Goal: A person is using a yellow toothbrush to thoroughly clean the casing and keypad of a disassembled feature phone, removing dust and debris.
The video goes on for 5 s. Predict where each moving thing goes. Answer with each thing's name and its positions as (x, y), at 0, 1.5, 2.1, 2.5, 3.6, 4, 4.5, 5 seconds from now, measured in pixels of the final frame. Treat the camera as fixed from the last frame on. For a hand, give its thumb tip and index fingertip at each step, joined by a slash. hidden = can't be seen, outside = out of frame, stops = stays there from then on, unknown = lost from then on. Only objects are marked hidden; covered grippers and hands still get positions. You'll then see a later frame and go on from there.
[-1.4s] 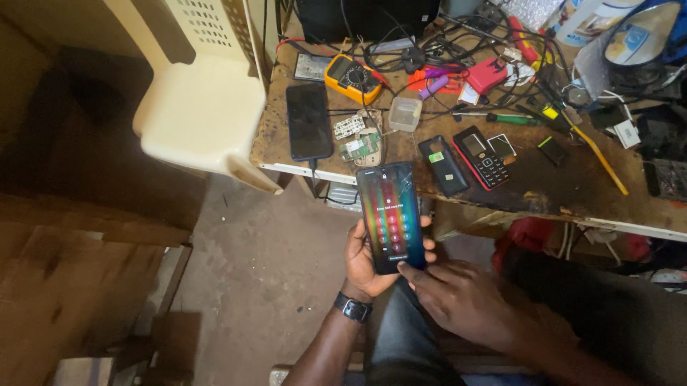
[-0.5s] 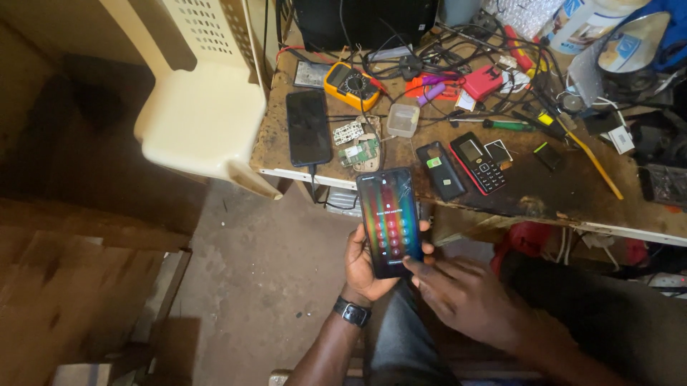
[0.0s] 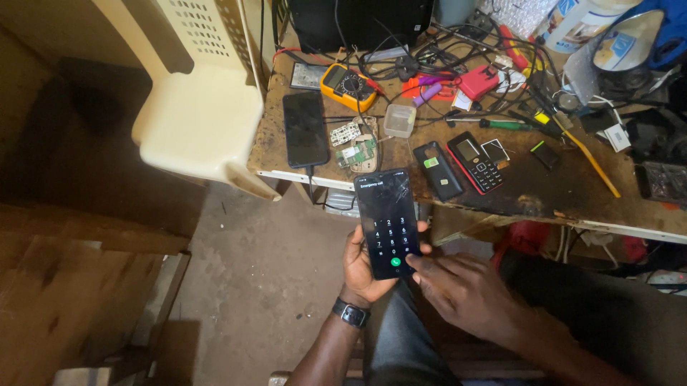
right hand: (419, 280)/(408, 262) (431, 279)/(416, 268) (427, 278)/(412, 266) (425, 274)/(415, 262) (403, 286)/(407, 286) (406, 284)/(412, 282) (415, 274)/(427, 281) (409, 283)/(414, 281)

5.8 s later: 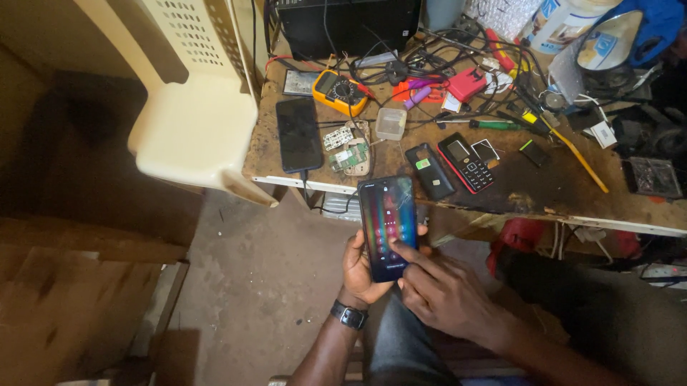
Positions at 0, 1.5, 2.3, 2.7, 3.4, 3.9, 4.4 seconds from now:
right hand: (403, 280)/(412, 285) (400, 287)/(411, 294) (414, 279)/(421, 287) (406, 289)/(414, 294) (400, 289)/(408, 293) (392, 298)/(404, 303) (390, 300)/(394, 295)

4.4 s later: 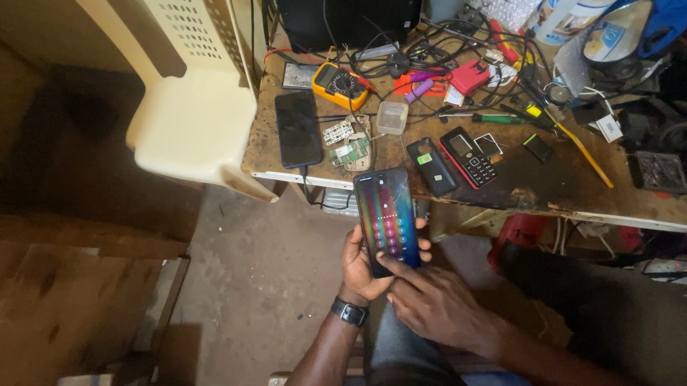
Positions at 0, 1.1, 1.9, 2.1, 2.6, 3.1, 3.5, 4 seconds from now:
left hand: (357, 228)/(418, 219) (357, 226)/(417, 218) (358, 226)/(399, 218) (358, 227)/(402, 217) (355, 226)/(401, 210) (354, 227)/(418, 221) (356, 228)/(419, 222) (352, 226)/(407, 215)
right hand: (391, 297)/(395, 292) (390, 293)/(400, 295) (425, 260)/(430, 261) (429, 256)/(434, 257) (425, 269)/(422, 267) (395, 308)/(404, 304) (393, 306)/(399, 302) (394, 305)/(396, 296)

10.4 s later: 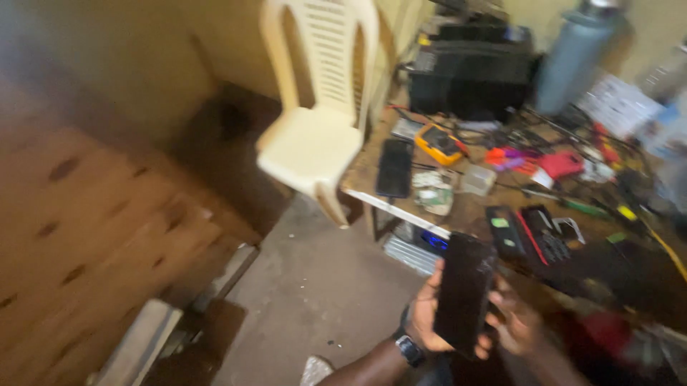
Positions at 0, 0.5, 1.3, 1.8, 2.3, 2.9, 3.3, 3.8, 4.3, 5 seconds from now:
smartphone with cracked screen: (465, 292) (437, 293) (459, 338) (489, 361) (502, 378) (485, 364) (479, 365) (477, 363) (476, 360) (469, 364)
left hand: (437, 262)/(497, 294) (400, 290)/(444, 284) (420, 345)/(419, 333) (443, 350)/(539, 364) (456, 362)/(526, 366) (438, 354)/(496, 349) (436, 357)/(487, 346) (435, 352)/(492, 346) (433, 350)/(488, 343) (429, 338)/outside
right hand: (490, 296)/(476, 275) (460, 283)/(434, 276) (496, 307)/(511, 326) (533, 345)/(542, 366) (552, 369)/(558, 380) outside outside outside outside outside/(544, 333)

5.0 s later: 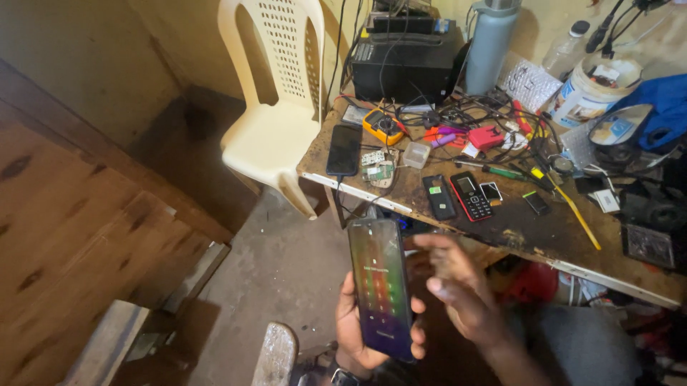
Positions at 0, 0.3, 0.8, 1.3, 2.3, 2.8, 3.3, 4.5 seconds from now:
smartphone with cracked screen: (380, 288) (390, 291) (401, 302) (409, 307) (416, 306) (418, 302) stops
left hand: (349, 276)/(416, 298) (359, 275)/(423, 298) (364, 289)/(408, 281) (370, 296)/(409, 287) (379, 301)/(375, 297) (380, 298)/(403, 280) (379, 292)/(442, 283) (380, 294)/(393, 279)
right hand: (433, 282)/(417, 242) (418, 289)/(379, 244) (433, 300)/(406, 266) (451, 308)/(449, 325) (463, 304)/(462, 320) (464, 300)/(464, 315) (464, 296)/(463, 303) (465, 294)/(464, 300)

